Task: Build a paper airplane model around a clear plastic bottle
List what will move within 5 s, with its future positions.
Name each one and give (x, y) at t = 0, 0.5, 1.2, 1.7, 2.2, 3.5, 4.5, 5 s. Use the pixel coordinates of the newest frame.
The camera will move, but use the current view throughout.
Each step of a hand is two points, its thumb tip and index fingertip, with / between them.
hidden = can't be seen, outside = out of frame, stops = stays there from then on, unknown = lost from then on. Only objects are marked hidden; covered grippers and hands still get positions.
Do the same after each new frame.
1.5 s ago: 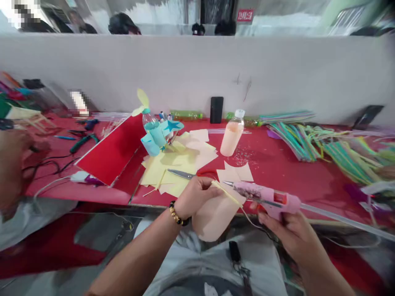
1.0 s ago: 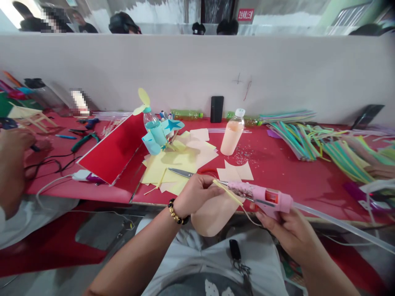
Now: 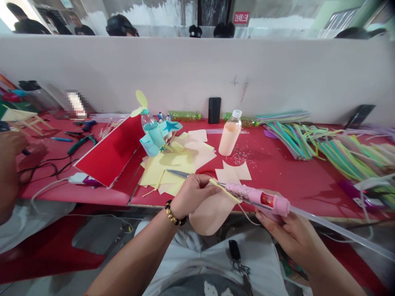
pink hot glue gun: (260, 200) (260, 199) (270, 203) (276, 205) (280, 189) (261, 168) stops
rounded peach paper wing: (212, 211) (212, 211) (211, 207) (210, 204) (208, 201) (209, 204) (222, 212) (223, 218)
narrow yellow paper strip: (225, 191) (225, 191) (219, 182) (216, 179) (214, 176) (213, 179) (222, 189) (223, 190)
left hand: (222, 189)/(219, 194) (222, 188)/(218, 194) (219, 182)/(212, 190) (216, 180)/(212, 182) (211, 175)/(209, 178) (209, 181)/(209, 180) (219, 189)/(220, 189) (219, 190)/(217, 188)
right hand: (259, 214)/(252, 205) (258, 213)/(250, 199) (269, 220)/(260, 201) (277, 222)/(273, 215) (273, 206)/(276, 213) (260, 176)/(263, 174) (239, 194)/(238, 194) (240, 194)/(239, 195)

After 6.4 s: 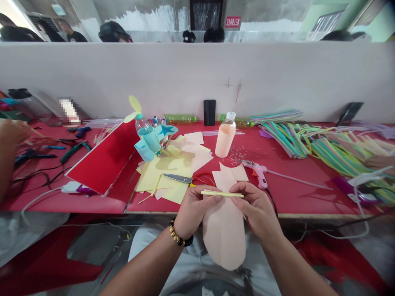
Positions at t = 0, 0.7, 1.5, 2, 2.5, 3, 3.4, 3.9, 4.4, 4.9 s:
rounded peach paper wing: (224, 231) (225, 229) (227, 230) (227, 227) (226, 229) (227, 226) (226, 224) (222, 220) (224, 224) (248, 237)
narrow yellow paper strip: (222, 194) (224, 195) (226, 196) (225, 196) (222, 198) (224, 196) (223, 195) (223, 193) (222, 192) (230, 190)
left hand: (222, 198)/(223, 195) (222, 199)/(221, 197) (219, 197)/(217, 195) (219, 198)/(216, 196) (223, 201)/(222, 196) (219, 197)/(220, 194) (218, 197)/(218, 194) (216, 194)/(217, 192) (219, 193)/(219, 192) (225, 200)/(224, 187)
right hand: (231, 197)/(232, 194) (235, 197)/(236, 198) (236, 197)/(238, 199) (237, 197)/(239, 198) (235, 199)/(238, 201) (236, 198)/(239, 199) (236, 197)/(239, 198) (235, 196)/(236, 192) (234, 195)/(236, 195) (236, 200)/(236, 198)

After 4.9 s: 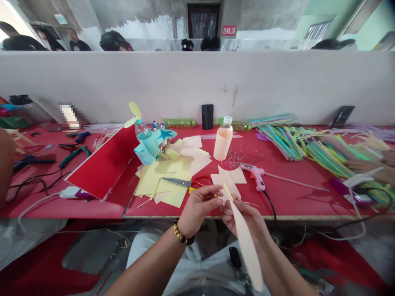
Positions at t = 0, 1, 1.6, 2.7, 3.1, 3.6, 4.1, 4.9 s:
rounded peach paper wing: (246, 238) (239, 223) (236, 221) (233, 220) (231, 220) (202, 163) (196, 169) (196, 169)
narrow yellow paper strip: (228, 192) (233, 207) (238, 207) hidden hidden (208, 173) (199, 178) (199, 178)
left hand: (223, 202)/(222, 189) (232, 217)/(227, 215) (236, 216)/(229, 215) (221, 211)/(217, 213) (219, 207)/(215, 209) (193, 179)/(195, 176) (201, 189)/(200, 190) (191, 179)/(191, 181)
right hand: (233, 202)/(234, 200) (237, 211)/(235, 200) (236, 206)/(237, 212) (241, 203)/(242, 205) (240, 201)/(237, 203) (246, 195)/(245, 186) (239, 194)/(238, 190) (239, 203)/(233, 198)

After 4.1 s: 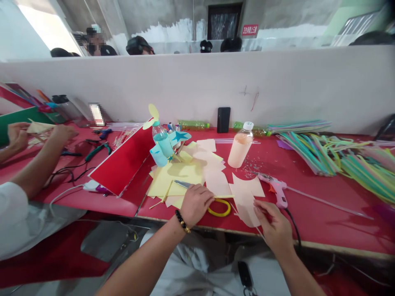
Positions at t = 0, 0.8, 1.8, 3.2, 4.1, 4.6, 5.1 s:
rounded peach paper wing: (246, 205) (246, 199) (251, 212) (264, 219) (263, 217) (256, 214) (255, 219)
narrow yellow paper strip: (167, 191) (167, 191) (172, 194) (243, 222) (244, 223) (242, 224) (249, 223)
left hand: (214, 198)/(213, 199) (204, 185)/(203, 187) (164, 186)/(165, 183) (239, 216)/(238, 209) (237, 214)/(232, 208) (243, 216)/(247, 217) (247, 225)/(248, 212)
right hand: (257, 209)/(255, 204) (256, 219)/(249, 212) (274, 213)/(260, 207) (257, 218)/(250, 207) (261, 219)/(261, 215) (260, 220)/(257, 219) (260, 217)/(259, 219)

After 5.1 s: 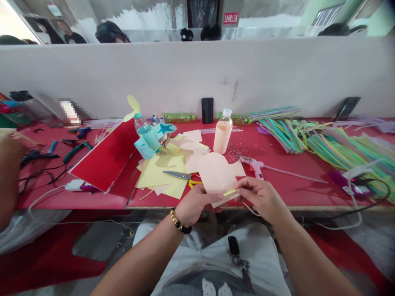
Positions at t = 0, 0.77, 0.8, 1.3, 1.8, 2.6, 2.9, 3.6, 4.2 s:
rounded peach paper wing: (217, 176) (212, 179) (212, 179) (210, 179) (203, 177) (206, 180) (206, 179) (205, 180) (201, 177)
narrow yellow paper strip: (227, 194) (225, 200) (225, 200) (225, 196) (219, 191) (222, 198) (222, 198) (220, 196) (216, 190)
left hand: (225, 196)/(228, 187) (226, 197)/(224, 188) (226, 197)/(224, 188) (226, 197)/(224, 188) (218, 192)/(216, 187) (222, 196)/(220, 185) (224, 198)/(222, 185) (222, 196)/(218, 181) (216, 192)/(214, 184)
right hand: (236, 189)/(236, 191) (235, 187)/(234, 182) (234, 188)/(233, 182) (237, 183)/(234, 175) (253, 173)/(260, 170) (231, 184)/(231, 186) (230, 184)/(231, 187) (228, 182)/(229, 184) (253, 169)/(257, 168)

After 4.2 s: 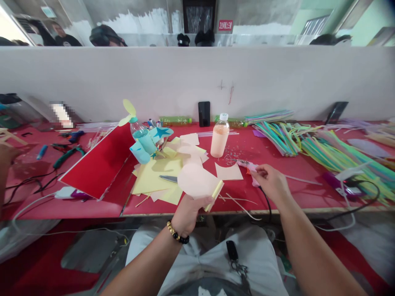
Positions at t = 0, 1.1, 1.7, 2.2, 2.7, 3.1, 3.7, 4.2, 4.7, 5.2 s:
pink hot glue gun: (252, 168) (265, 184) (254, 200) (247, 196) (245, 196) (246, 197) (241, 206) (238, 214) (233, 219) (250, 206)
rounded peach paper wing: (199, 182) (187, 180) (185, 180) (184, 178) (184, 178) (184, 177) (184, 176) (183, 174) (182, 174) (180, 172)
narrow yellow paper strip: (214, 196) (205, 189) (204, 190) (205, 189) (205, 188) (205, 188) (205, 187) (205, 185) (205, 183) (202, 181)
left hand: (214, 197)/(212, 189) (204, 191)/(205, 189) (202, 191)/(204, 195) (204, 191)/(202, 200) unknown
right hand: (250, 172)/(254, 172) (252, 200)/(254, 190) (245, 210)/(241, 203) (242, 209)/(240, 204) (240, 209)/(236, 206) (241, 211)/(237, 198) (240, 219)/(238, 194) (239, 227)/(236, 198) (239, 233)/(233, 203) (247, 220)/(243, 210)

